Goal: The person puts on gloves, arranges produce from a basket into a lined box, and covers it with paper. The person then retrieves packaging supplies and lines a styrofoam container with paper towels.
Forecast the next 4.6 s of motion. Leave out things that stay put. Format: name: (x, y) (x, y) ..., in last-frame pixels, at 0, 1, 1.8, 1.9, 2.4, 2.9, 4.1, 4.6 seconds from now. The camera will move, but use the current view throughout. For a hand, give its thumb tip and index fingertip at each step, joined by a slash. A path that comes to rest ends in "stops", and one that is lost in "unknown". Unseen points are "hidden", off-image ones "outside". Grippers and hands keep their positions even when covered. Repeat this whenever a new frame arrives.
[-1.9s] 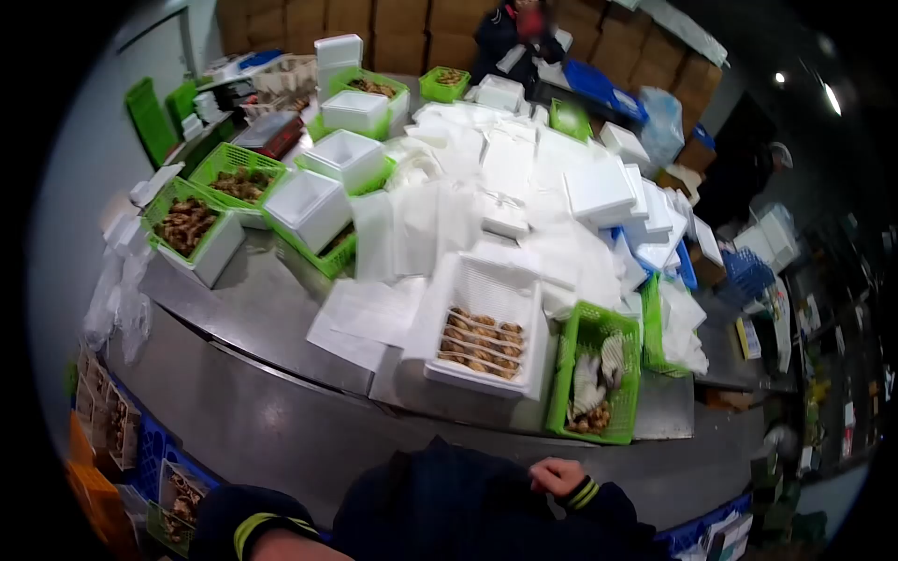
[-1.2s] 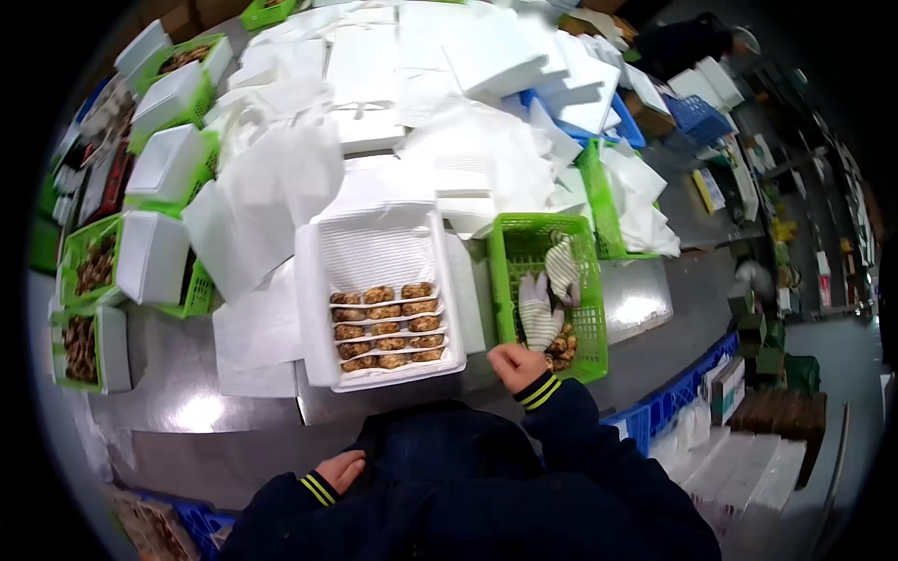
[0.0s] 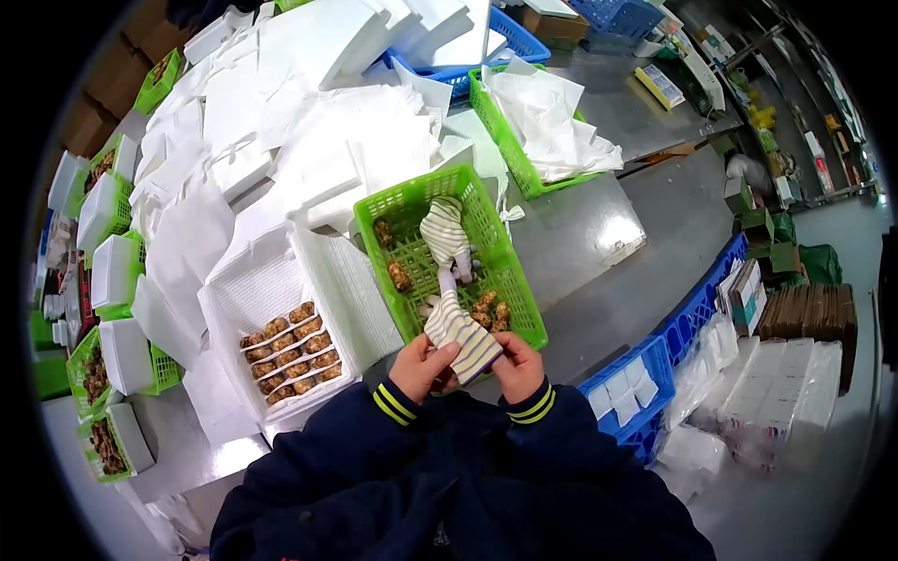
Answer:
left hand: (454, 347)/(454, 347) (487, 400)/(480, 397) (500, 414)/(499, 409) (505, 422)/(502, 416) (478, 284)/(477, 268) (439, 265)/(437, 257) (352, 350)/(375, 332) (291, 280)/(333, 255)
right hand: (486, 352)/(482, 340) (481, 314)/(458, 299) (477, 267)/(443, 254) (473, 272)/(442, 255) (514, 280)/(519, 265) (496, 324)/(477, 328) (379, 421)/(398, 416) (350, 468)/(379, 457)

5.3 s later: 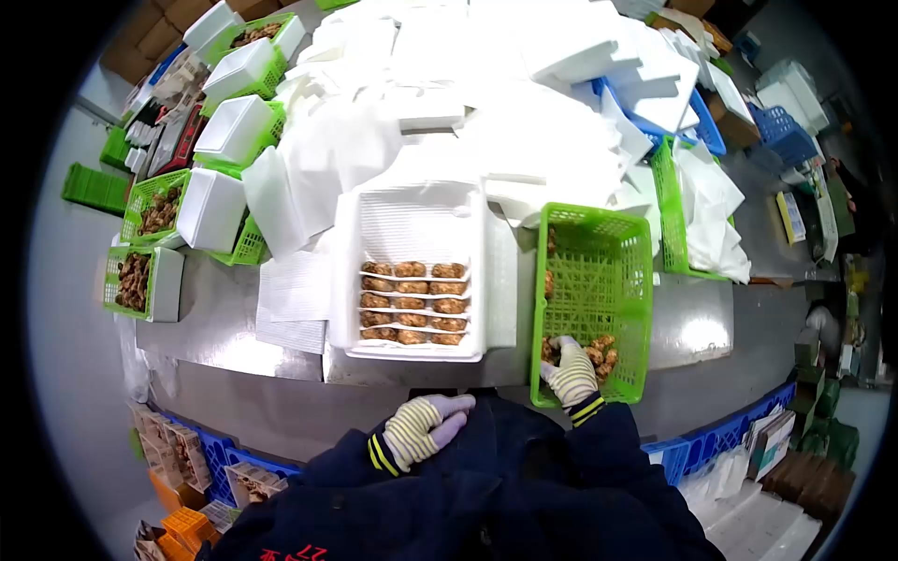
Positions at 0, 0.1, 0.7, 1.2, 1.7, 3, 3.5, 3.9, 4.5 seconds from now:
white embossed paper liner: (414, 227) (414, 227) (414, 227) (417, 212) (416, 214) (418, 232) (396, 224) (389, 204) (414, 213)
left hand: (461, 417)/(472, 403) (436, 415)/(445, 401) (355, 208)/(349, 186) (366, 238)/(337, 197) (366, 250)/(343, 216) (374, 265)/(378, 243) (411, 275)/(418, 256) (412, 277)/(417, 258) (373, 270)/(377, 254)
right hand: (541, 365)/(556, 342) (542, 367)/(557, 345) (448, 205)/(474, 172) (472, 192)/(474, 189) (446, 248)/(474, 210) (456, 261)/(473, 255) (400, 195)/(403, 166) (367, 141)/(364, 141) (445, 263)/(439, 248)

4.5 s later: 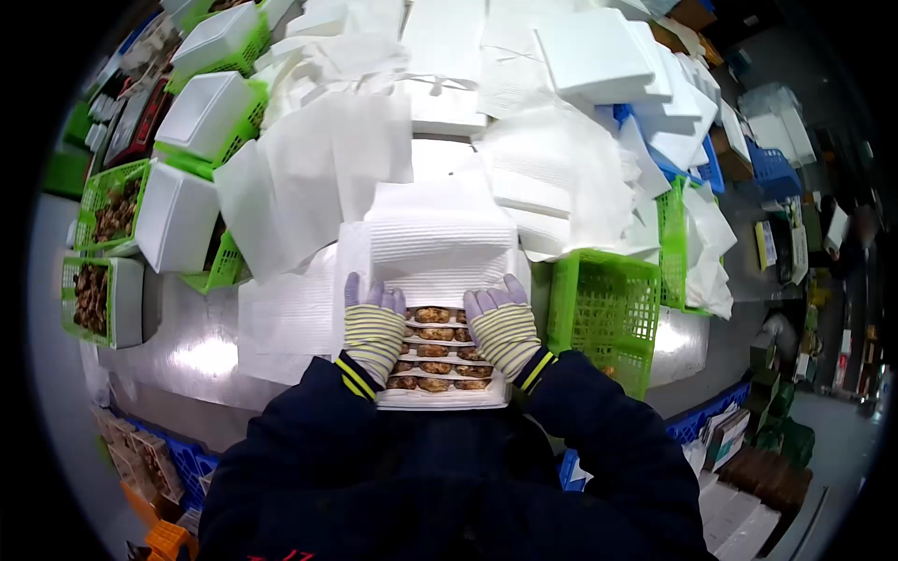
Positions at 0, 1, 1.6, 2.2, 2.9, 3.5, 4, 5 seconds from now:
brown mushroom: hidden (596, 290) (401, 290) (404, 296) (403, 296) hidden hidden hidden
brown mushroom: hidden hidden (572, 327) (575, 320) (439, 297) (452, 301) (442, 293) (437, 298)
brown mushroom: hidden hidden hidden hidden hidden hidden (579, 329) (474, 300)
left hand: (393, 312)/(397, 292) (404, 316)/(393, 284) (392, 294)/(406, 271) (389, 297)/(401, 279) (387, 298)/(402, 284) (429, 310)/(445, 293) (423, 298)/(436, 280) (414, 299)/(433, 274)
right hand: (479, 312)/(473, 296) (582, 301)/(598, 275) (563, 332)/(571, 315) (555, 326)/(559, 305) (487, 309)/(484, 288) (590, 398)/(595, 377) (574, 345)/(573, 314) (514, 279)/(519, 257)

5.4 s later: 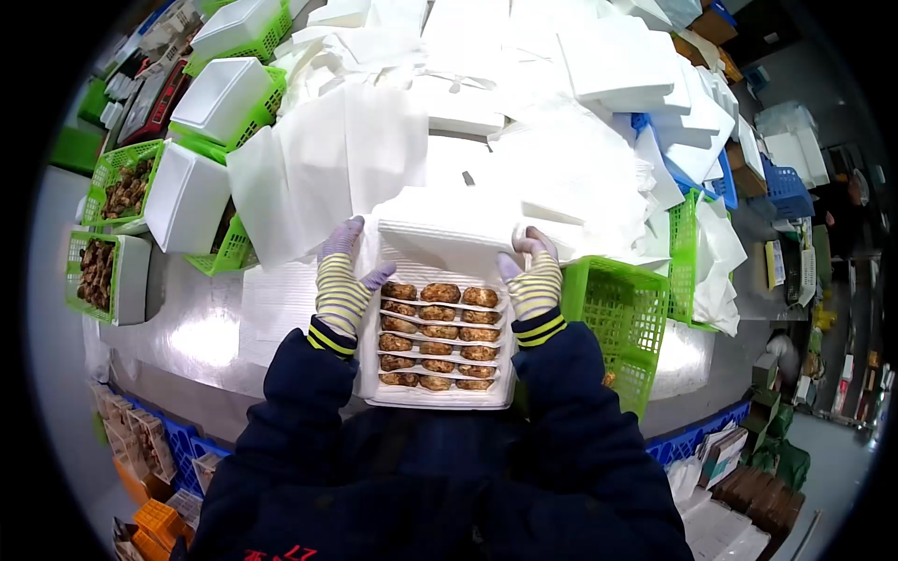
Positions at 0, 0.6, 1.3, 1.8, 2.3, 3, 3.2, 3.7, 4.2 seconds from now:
brown mushroom: hidden hidden hidden hidden hidden (516, 338) (426, 264) (404, 273) (409, 273)
brown mushroom: hidden hidden hidden hidden hidden hidden hidden (564, 395) (577, 335)
left hand: (394, 267)/(360, 222) (401, 269)/(372, 222) (392, 271)/(381, 253) (449, 300)/(451, 273) (405, 295)/(420, 266) (501, 359)/(512, 323) (414, 274)/(423, 249) (386, 275)/(404, 257) (381, 286)/(406, 260)
right hand: (497, 258)/(512, 245) (504, 284)/(516, 256) (496, 284)/(506, 273) (468, 296)/(483, 267) (596, 317)/(599, 302) (510, 353)/(517, 317) (539, 343)/(542, 308) (565, 413)/(573, 382) (575, 345)/(586, 315)

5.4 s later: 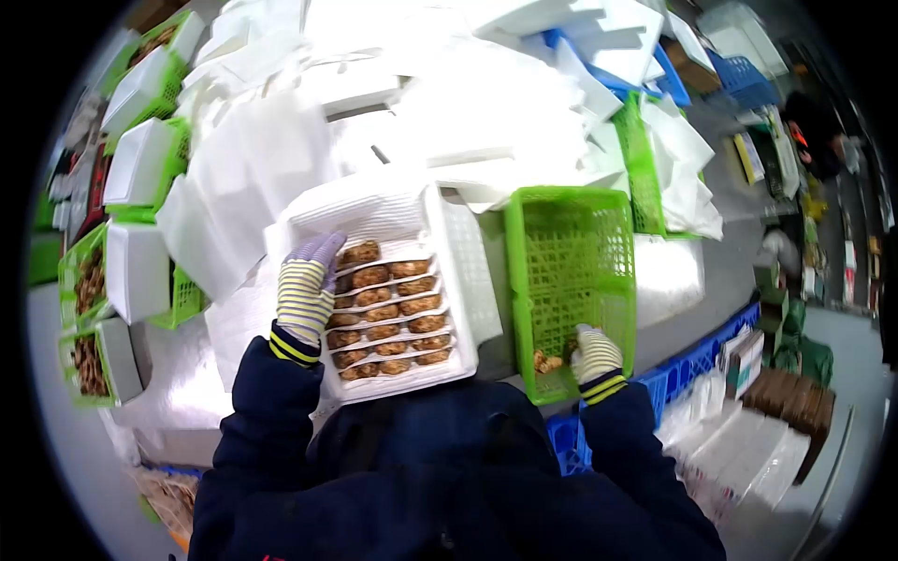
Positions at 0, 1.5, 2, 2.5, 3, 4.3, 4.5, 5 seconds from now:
brown mushroom: (572, 345) (403, 248) stops
brown mushroom: hidden hidden hidden hidden hidden (417, 303) (323, 248) (327, 249)
left hand: (328, 262)/(344, 236) (310, 256)/(294, 225) (315, 257)/(303, 255) (351, 261)/(362, 233) (338, 263)/(341, 243) (396, 305)/(400, 290) (318, 255)/(314, 234) (313, 259)/(316, 233)
right hand: (578, 352)/(580, 335) (405, 236)/(419, 218) (413, 233)/(431, 222) (411, 235)/(436, 214) (397, 243)/(393, 225) (423, 321)/(418, 284) (438, 301)/(432, 269) (592, 347)/(591, 328)

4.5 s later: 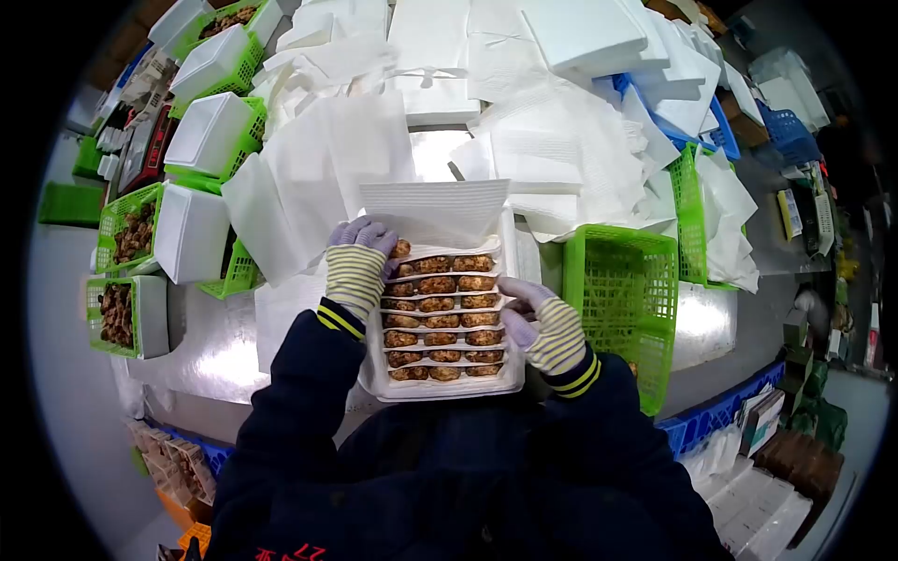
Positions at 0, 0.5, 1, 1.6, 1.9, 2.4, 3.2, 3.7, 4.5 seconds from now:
brown mushroom: hidden (629, 376) (619, 344) (424, 246) stops
brown mushroom: hidden hidden hidden hidden hidden (631, 369) (471, 242) stops
left hand: (393, 256)/(393, 235) (385, 259)/(393, 235) (375, 257)/(374, 235) (387, 263)/(387, 239) (384, 253)/(390, 231) (395, 244)/(396, 228) (428, 264)/(438, 241) (387, 230)/(353, 187) (384, 229)/(379, 214)
right hand: (508, 315)/(506, 285) (627, 382)/(628, 365) (619, 338)/(616, 320) (445, 252)/(437, 239) (515, 259)/(503, 239) (630, 382)/(637, 362) (483, 255)/(479, 234) (487, 226)/(507, 191) (482, 222)/(500, 216)

